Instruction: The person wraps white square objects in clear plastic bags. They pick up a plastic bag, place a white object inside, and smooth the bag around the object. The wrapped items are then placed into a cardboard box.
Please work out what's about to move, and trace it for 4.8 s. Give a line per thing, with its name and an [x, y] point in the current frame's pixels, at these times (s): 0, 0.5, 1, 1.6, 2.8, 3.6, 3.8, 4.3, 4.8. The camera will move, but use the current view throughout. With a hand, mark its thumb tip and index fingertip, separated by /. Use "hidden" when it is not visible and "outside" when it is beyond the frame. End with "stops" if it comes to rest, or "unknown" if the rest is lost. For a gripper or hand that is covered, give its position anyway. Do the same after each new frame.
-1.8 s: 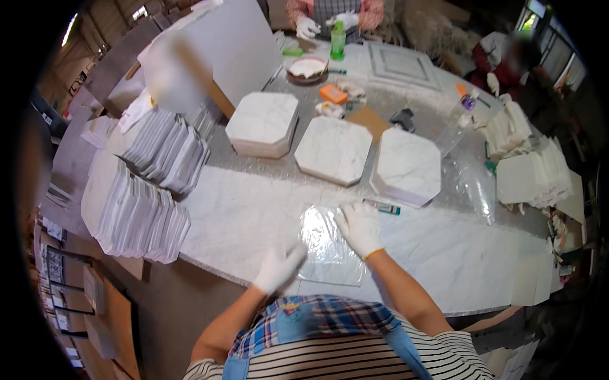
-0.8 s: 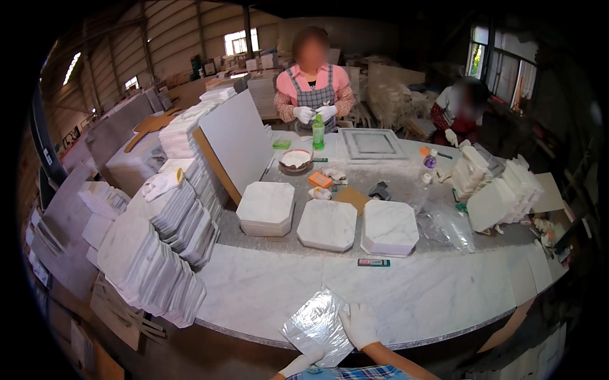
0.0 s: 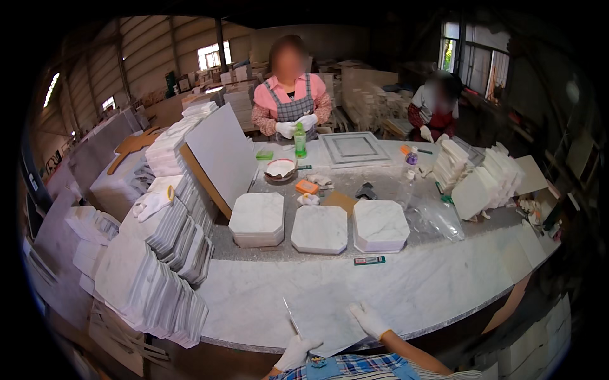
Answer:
white marble tile wrapped in clear plastic: [325, 319] [338, 311] [347, 315] [346, 329] [344, 334] [344, 335] [348, 337] [346, 329] [430, 313]
left hand: [320, 341]/[320, 331] [315, 330]/[321, 320] [315, 344]/[319, 340] [321, 349]/[321, 352] [316, 340]/[321, 344] [315, 343]/[321, 348] [317, 343]/[322, 348] [298, 335]/[295, 339] [403, 318]/[397, 315]
right hand: [350, 307]/[353, 305] [368, 311]/[358, 310] [376, 322]/[365, 319] [378, 335]/[368, 330] [370, 340]/[360, 337] [370, 339]/[359, 338] [373, 339]/[363, 337] [378, 336]/[367, 339] [448, 322]/[438, 321]

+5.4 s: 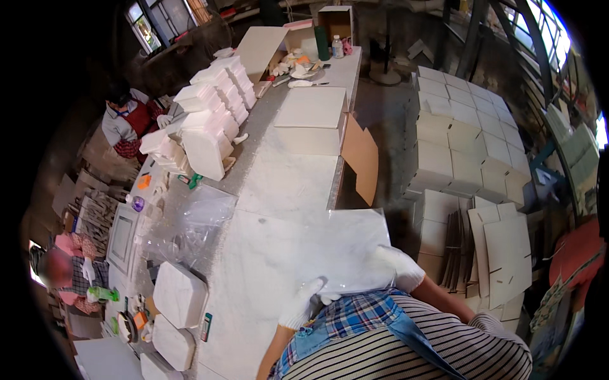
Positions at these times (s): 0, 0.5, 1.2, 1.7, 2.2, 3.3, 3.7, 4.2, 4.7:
white marble tile wrapped in clear plastic: [346, 252] [403, 168] [405, 141] [357, 139] [358, 139] [339, 135] [339, 133] hidden hidden
left hand: [321, 282]/[331, 278] [368, 168]/[365, 181] [357, 153]/[344, 134] [357, 165]/[350, 157] [355, 166]/[350, 162] [360, 176]/[350, 168] [367, 178]/[359, 171] [382, 185]/[376, 189] [360, 218]/[358, 223]
right hand: [375, 261]/[369, 254] [431, 173]/[421, 172] [429, 144]/[420, 145] [380, 126]/[371, 130] [374, 130]/[366, 132] [330, 137]/[327, 142] [341, 143]/[348, 153] [346, 142]/[351, 147] [369, 204]/[377, 205]

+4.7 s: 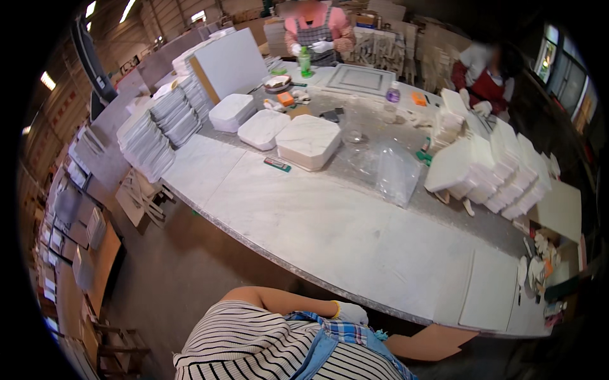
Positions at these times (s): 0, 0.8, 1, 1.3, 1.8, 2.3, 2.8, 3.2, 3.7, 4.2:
clear plastic bag: hidden hidden hidden hidden [336, 131] [386, 160] [353, 140] [306, 108] [287, 107] [276, 114]
left hand: [364, 334]/[361, 330] [279, 246]/[290, 253] [266, 234]/[274, 242] [248, 215]/[247, 223] [230, 184]/[239, 195] [250, 161]/[258, 171] [270, 140]/[280, 147] [280, 127]/[294, 113] [279, 104]/[290, 109] [276, 107]/[278, 113]
right hand: [378, 344]/[375, 351] [295, 233]/[300, 237] [281, 217]/[285, 220] [248, 199]/[253, 201] [286, 166]/[296, 167] [379, 148]/[387, 132] [358, 127]/[363, 130] [330, 98]/[334, 102] [312, 102]/[317, 109] [288, 138]/[291, 138]

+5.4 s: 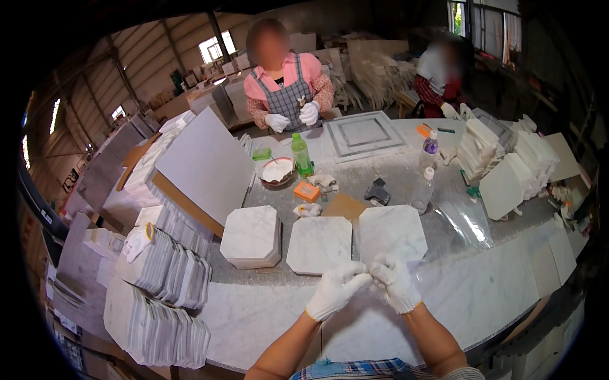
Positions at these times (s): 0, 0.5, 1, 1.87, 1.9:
left hand: [368, 278]/[367, 273] [355, 267]/[354, 266] [351, 259]/[349, 258] [337, 256]/[337, 260] [340, 256]/[339, 260]
right hand: [372, 265]/[370, 269] [372, 259]/[366, 258] [372, 261]/[367, 258] [370, 252]/[361, 250] [372, 247]/[362, 246]

